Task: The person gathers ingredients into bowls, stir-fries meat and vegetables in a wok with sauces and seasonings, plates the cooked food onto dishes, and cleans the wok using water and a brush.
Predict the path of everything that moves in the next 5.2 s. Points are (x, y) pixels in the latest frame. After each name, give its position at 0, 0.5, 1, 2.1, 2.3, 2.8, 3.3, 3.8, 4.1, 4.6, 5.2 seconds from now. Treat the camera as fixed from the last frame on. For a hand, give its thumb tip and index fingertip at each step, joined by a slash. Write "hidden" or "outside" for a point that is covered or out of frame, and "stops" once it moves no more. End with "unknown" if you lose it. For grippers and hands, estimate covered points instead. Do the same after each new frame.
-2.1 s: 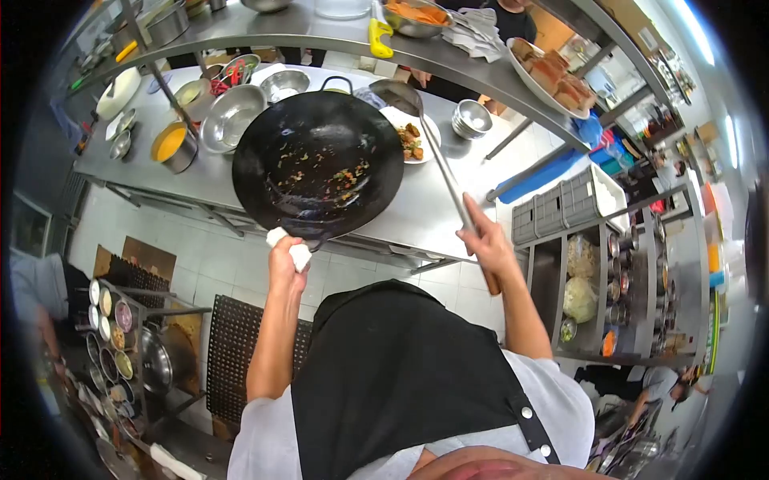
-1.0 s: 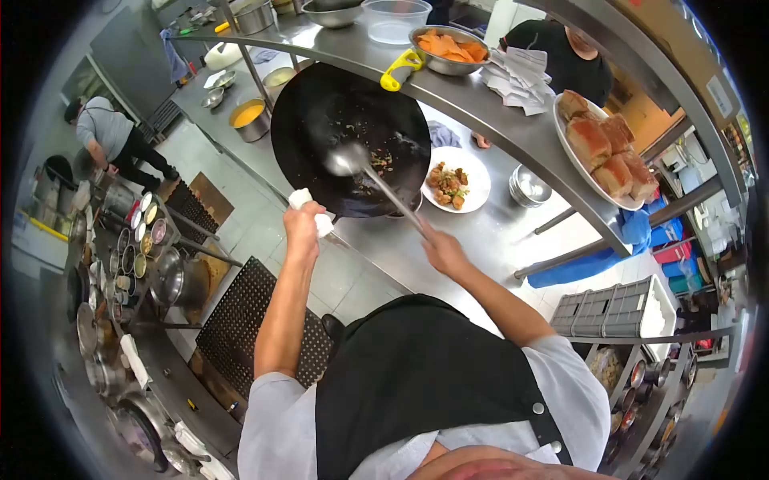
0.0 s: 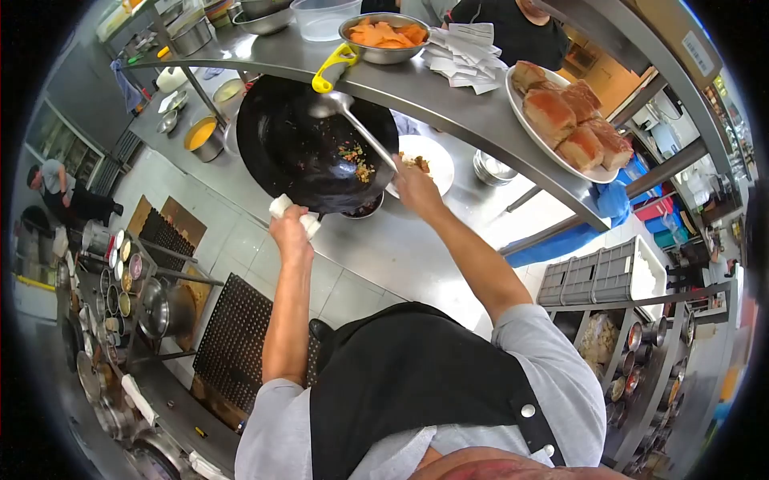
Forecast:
black wok: (317, 144) (304, 152) (207, 311) (143, 476) (137, 473) (135, 478) outside stops
long steel ladle with wooden handle: (367, 134) (449, 182) (254, 289) (103, 418) (103, 440) (117, 455) (117, 448) (120, 456) (118, 458) (115, 453) (124, 438)
small white cloth: (294, 214) (279, 211) (228, 394) outside (163, 476) (159, 474) (162, 476) (162, 475) (165, 474) (162, 476) outside
left hand: (300, 204)/(295, 201) (284, 202)/(280, 196) (228, 384)/(229, 385) outside (160, 476)/(163, 477) (157, 475)/(159, 475) (157, 477)/(160, 476) (158, 476)/(160, 476) (162, 475)/(164, 475) (157, 475)/(160, 475) outside
right hand: (403, 182)/(400, 156) (486, 232)/(483, 205) (295, 318)/(302, 312) (113, 411)/(109, 409) (106, 430)/(102, 430) (117, 452)/(117, 449) (110, 435)/(111, 434) (123, 452)/(123, 452) (116, 452)/(116, 450) (112, 442)/(113, 443) (127, 421)/(123, 422)

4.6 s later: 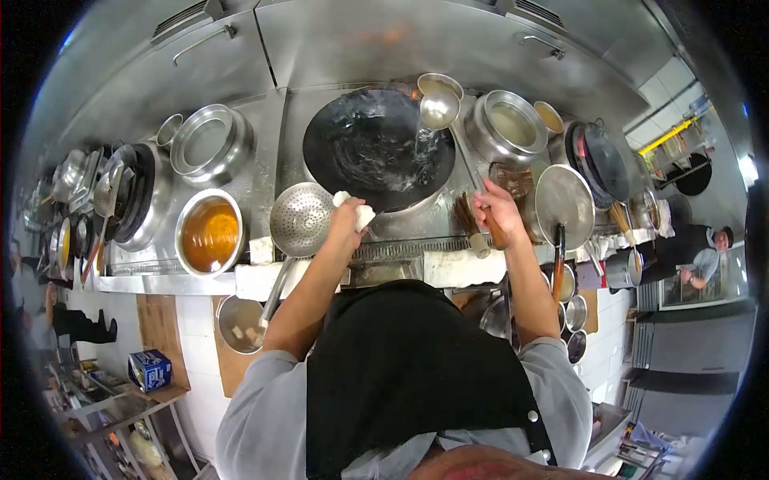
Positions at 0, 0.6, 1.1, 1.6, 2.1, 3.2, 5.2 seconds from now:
black wok: (379, 149) (363, 147) (407, 137) (378, 138) (373, 147) (375, 140) (375, 140)
long steel ladle with wooden handle: (463, 156) (456, 216) (455, 172) (459, 243) (496, 217) (230, 257) (263, 398)
small white cloth: (353, 208) (298, 192) (362, 177) (322, 167) (363, 205) (311, 395) outside
left hand: (361, 197)/(359, 199) (309, 187)/(306, 184) (375, 189)/(359, 175) (337, 168)/(329, 160) (364, 194)/(361, 196) (317, 392)/(315, 394) outside
right hand: (476, 191)/(475, 177) (457, 279)/(468, 258) (441, 223)/(452, 203) (490, 282)/(490, 261) (495, 245)/(505, 227) (254, 273)/(247, 262) (267, 398)/(261, 391)

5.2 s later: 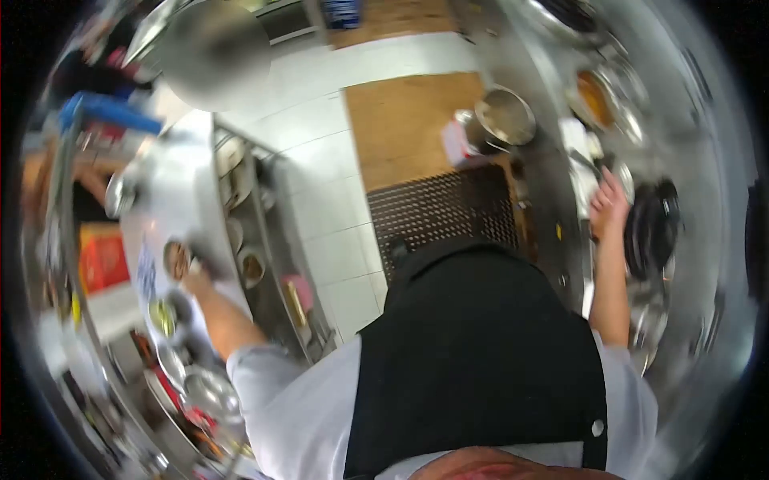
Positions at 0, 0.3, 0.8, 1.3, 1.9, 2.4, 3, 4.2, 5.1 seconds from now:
long steel ladle with wooden handle: (591, 166) (559, 139) (529, 134) (577, 139) (686, 248) (673, 288) (666, 280) (656, 265) (667, 270)
small white cloth: (195, 269) (217, 277) (342, 274) (415, 116) (663, 180) (687, 232) (681, 185) (692, 203) (677, 209)
small steel meat bowl: (178, 259) (204, 255) (384, 216) (465, 108) (670, 203) (681, 236) (674, 202) (689, 216) (674, 227)
left hand: (199, 257)/(186, 257) (214, 266)/(211, 269) (349, 261)/(340, 252) (427, 119)/(421, 110) (668, 192)/(663, 186) (683, 229)/(690, 226) (677, 195)/(680, 183) (687, 206)/(694, 200) (673, 212)/(677, 207)
right hand: (611, 176)/(602, 167) (557, 158)/(556, 160) (528, 151)/(530, 149) (585, 168)/(578, 164) (673, 266)/(677, 258) (655, 300)/(664, 300) (649, 291)/(659, 290) (645, 266)/(649, 274) (651, 272)/(662, 281)

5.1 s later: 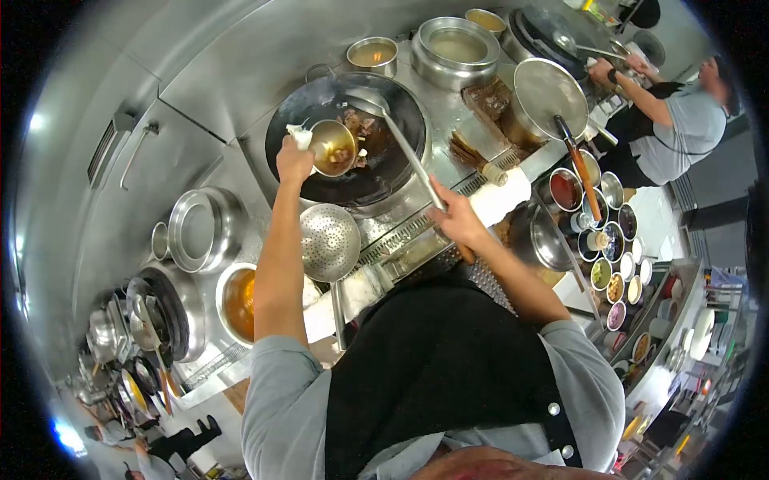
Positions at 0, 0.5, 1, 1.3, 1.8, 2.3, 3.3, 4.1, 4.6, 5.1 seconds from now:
long steel ladle with wooden handle: (410, 156) (435, 178) (508, 200) (640, 273) (625, 296) (625, 290) (459, 159) (623, 261) stops
small white cloth: (298, 138) (231, 143) (257, 217) (373, 272) (482, 307) (490, 297) (373, 325) (492, 323) (493, 326) (490, 317)
small steel meat bowl: (330, 148) (267, 116) (273, 179) (376, 235) (502, 275) (510, 270) (389, 291) (511, 293) (510, 296) (509, 288)
left hand: (308, 148)/(295, 138) (249, 142)/(227, 134) (288, 210)/(271, 200) (382, 259)/(375, 253) (494, 297)/(488, 294) (502, 291)/(495, 282) (381, 316)/(371, 306) (505, 314)/(492, 298) (504, 318)/(493, 303) (502, 310)/(489, 292)
right hand: (431, 204)/(434, 168) (462, 234)/(463, 199) (524, 251)/(509, 224) (621, 312)/(631, 290) (614, 324)/(620, 308) (613, 317)/(617, 302) (477, 219)/(481, 185) (620, 292)/(621, 275) (618, 289)/(618, 274) (616, 286)/(614, 275)

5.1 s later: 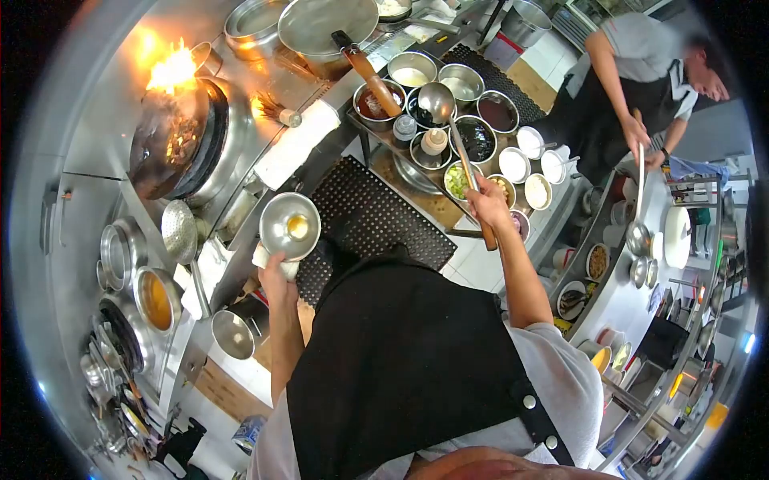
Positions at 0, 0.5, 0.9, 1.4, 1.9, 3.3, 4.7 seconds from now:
long steel ladle with wooden handle: (460, 150) (471, 143) (404, 106) (185, 148) (203, 149) (177, 127) (200, 52)
small white cloth: (274, 260) (273, 264) (262, 281) (238, 364) (387, 447) (171, 193) (206, 256)
small steel meat bowl: (290, 226) (287, 229) (272, 248) (230, 336) (369, 456) hidden hidden
left hand: (280, 250)/(270, 235) (280, 254)/(271, 240) (268, 273)/(255, 261) (239, 355)/(232, 352) (375, 450)/(383, 449) (156, 190)/(172, 181) (210, 258)/(211, 254)
right hand: (466, 189)/(465, 175) (474, 189)/(477, 168) (429, 171)/(427, 143) (198, 170)/(195, 143) (231, 162)/(216, 148) (202, 140)/(198, 121) (211, 79)/(219, 56)

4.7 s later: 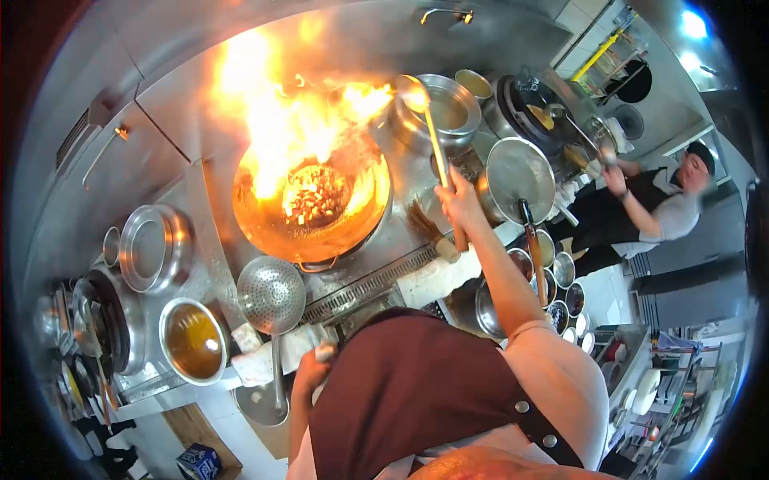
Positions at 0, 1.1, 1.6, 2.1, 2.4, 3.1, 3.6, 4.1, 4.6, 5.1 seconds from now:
long steel ladle with wooden handle: (434, 142) (462, 41) (466, 209) (596, 276) (567, 288) (558, 277) (556, 276) (561, 276) (588, 288) (499, 274)
small white cloth: (324, 353) hidden hidden hidden (496, 276) (530, 236) (523, 238) (519, 238) (472, 321) (383, 370)
steel swivel faucet: (445, 12) (454, 11) (468, 45) stops
left hand: (334, 359)/(331, 352) (284, 364)/(278, 367) (240, 345)/(235, 346) (388, 336)/(380, 332) (497, 289)/(485, 277) (533, 243)/(529, 234) (527, 244)/(524, 236) (523, 243)/(520, 228) (476, 328)/(469, 320) (393, 373)/(378, 368)
right hand: (437, 188)/(448, 164) (486, 61)/(478, 48) (478, 263)/(480, 237) (586, 318)/(596, 300) (566, 315)/(571, 299) (561, 302)/(563, 290) (558, 297)/(559, 289) (567, 296)/(559, 290) (591, 321)/(585, 306) (521, 295)/(516, 290)

